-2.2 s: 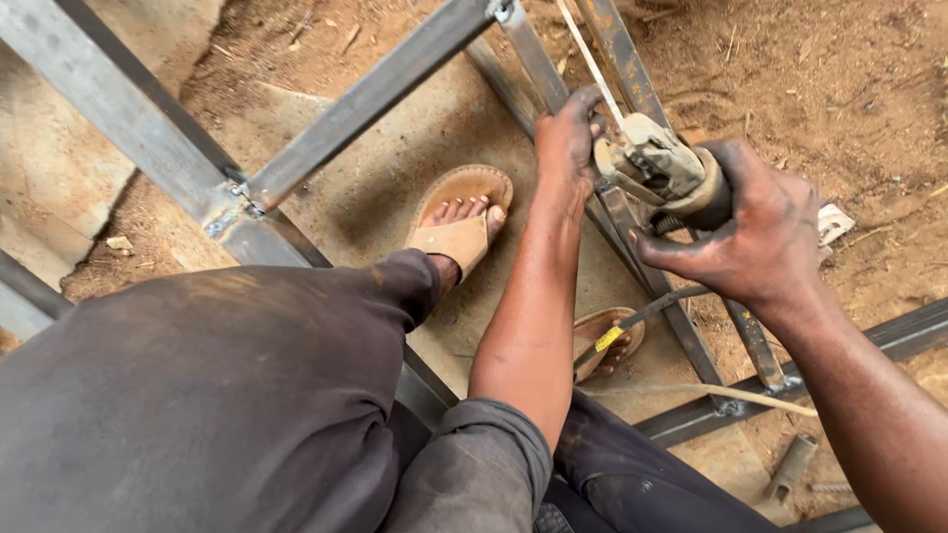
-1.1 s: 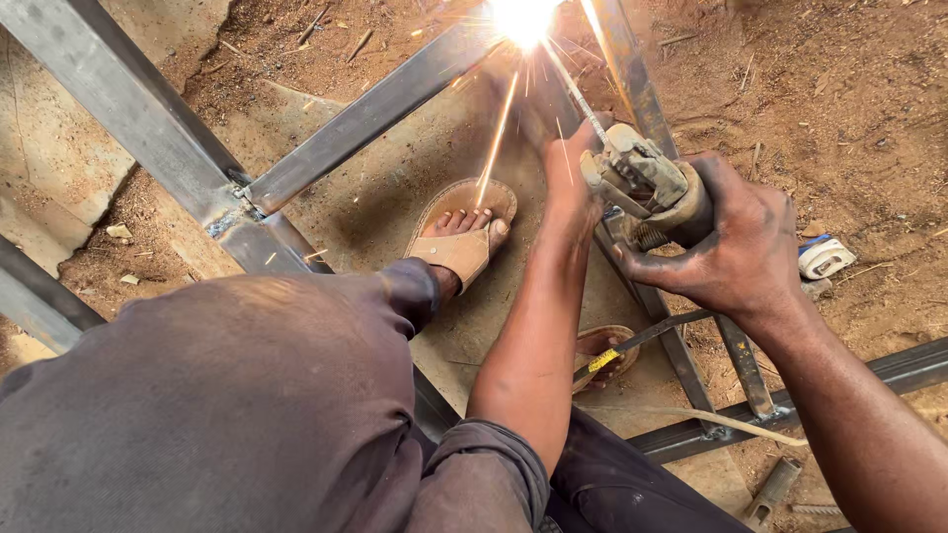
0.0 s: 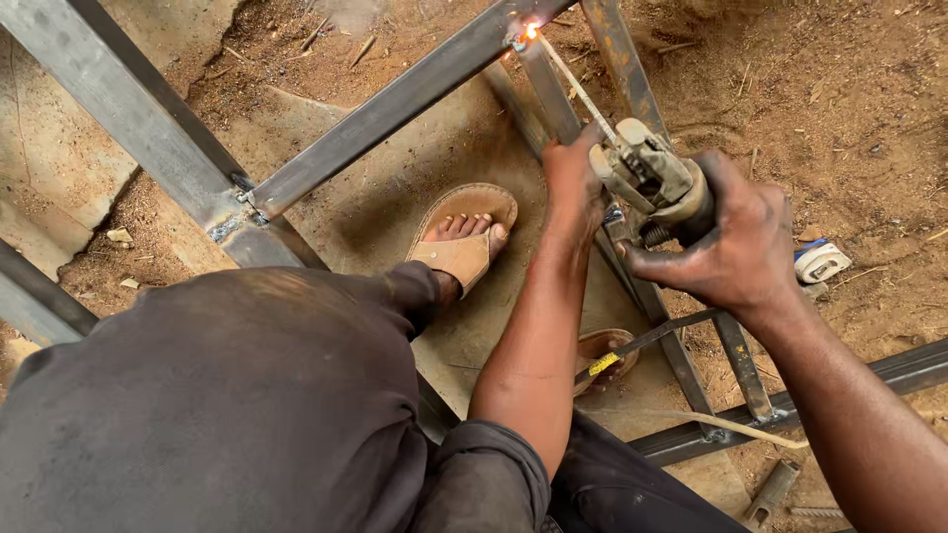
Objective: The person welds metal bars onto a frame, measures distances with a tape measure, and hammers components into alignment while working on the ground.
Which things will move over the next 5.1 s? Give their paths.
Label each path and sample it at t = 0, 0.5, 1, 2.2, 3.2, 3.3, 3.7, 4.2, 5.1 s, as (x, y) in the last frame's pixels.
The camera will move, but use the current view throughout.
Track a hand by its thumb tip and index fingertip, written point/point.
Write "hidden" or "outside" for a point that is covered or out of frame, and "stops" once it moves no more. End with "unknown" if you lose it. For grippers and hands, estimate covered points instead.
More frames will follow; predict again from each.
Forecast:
welding electrode holder with rod: (674, 192) (674, 189) (671, 188) (673, 190) (656, 193) (674, 172) (617, 246) (634, 197) (631, 199)
left hand: (600, 121)/(588, 126) (602, 121)/(602, 121) (599, 121)/(602, 127) (604, 122)/(606, 125) (601, 127)/(605, 129) (601, 128)/(602, 130) (608, 119)/(604, 134) (602, 122)/(612, 139) (613, 116)/(611, 124)
right hand: (627, 241)/(673, 170) (631, 239)/(675, 163) (627, 234)/(670, 166) (624, 235)/(668, 168) (616, 246)/(654, 181) (626, 239)/(660, 176) (598, 260)/(635, 209) (599, 254)/(641, 174) (594, 249)/(633, 178)

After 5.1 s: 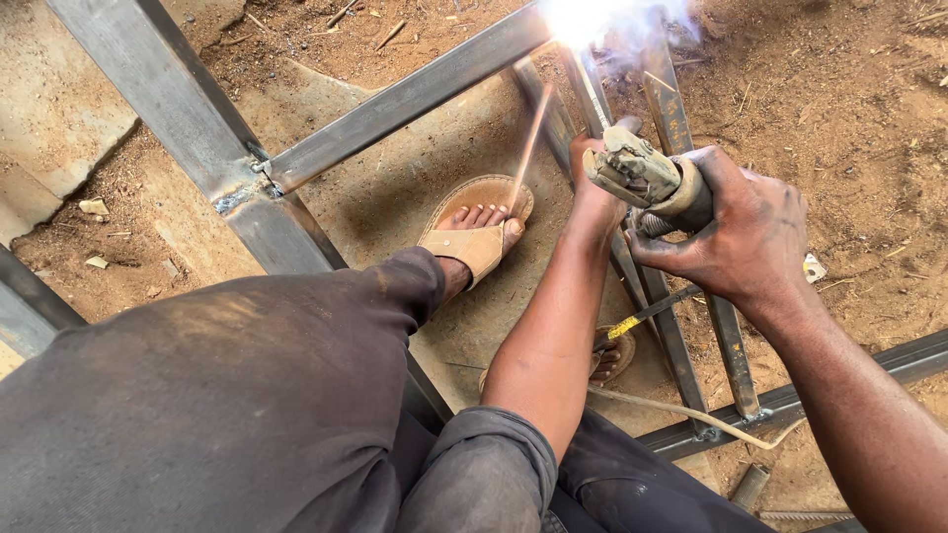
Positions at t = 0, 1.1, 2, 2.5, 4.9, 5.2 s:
welding electrode holder with rod: (671, 188) (672, 186) (692, 175) (693, 174) hidden (871, 140)
narrow square steel bar: (619, 252) (619, 252) (619, 252) (619, 252) (619, 252) (590, 225)
left hand: (633, 121)/(631, 129) (609, 135)/(624, 137) (611, 129)/(621, 133) (618, 127)/(628, 128) (766, 214)/(767, 162) (555, 161)/(527, 158)

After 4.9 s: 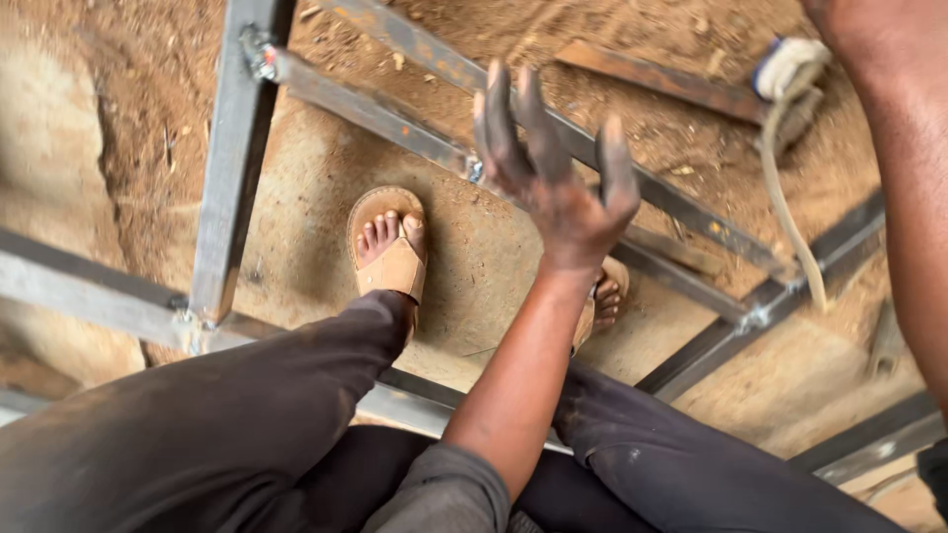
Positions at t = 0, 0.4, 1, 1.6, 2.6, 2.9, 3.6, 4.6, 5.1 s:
welding electrode holder with rod: hidden outside outside (732, 81) hidden hidden hidden hidden hidden
narrow square steel bar: (659, 246) (542, 211) (430, 177) (429, 278) (477, 255) (479, 250) (490, 243) (477, 267) (493, 244)
left hand: (578, 119)/(499, 91) (380, 174)/(361, 184) (415, 157)/(415, 176) (362, 232)/(388, 217) (392, 195)/(415, 191) (376, 188)/(393, 171) (371, 188)/(363, 164) (396, 179)/(399, 189) (407, 153)/(383, 162)

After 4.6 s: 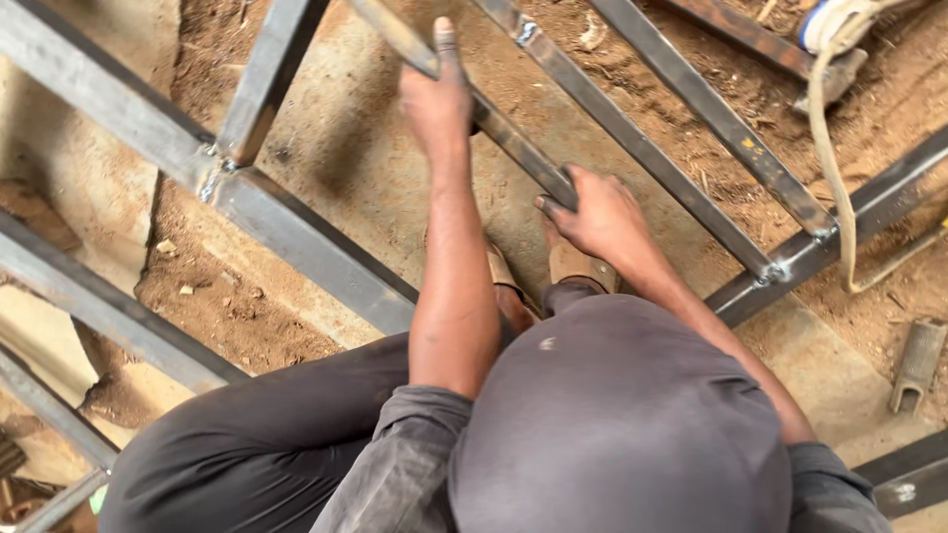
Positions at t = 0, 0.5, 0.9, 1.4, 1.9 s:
left hand: (445, 24)/(441, 64) (457, 41)/(431, 57) (429, 28)/(423, 47) (429, 33)/(411, 55) (455, 17)/(438, 50)
right hand: (540, 203)/(561, 182) (545, 192)/(568, 179) (544, 188)/(563, 150) (534, 196)/(560, 157) (528, 181)/(549, 158)

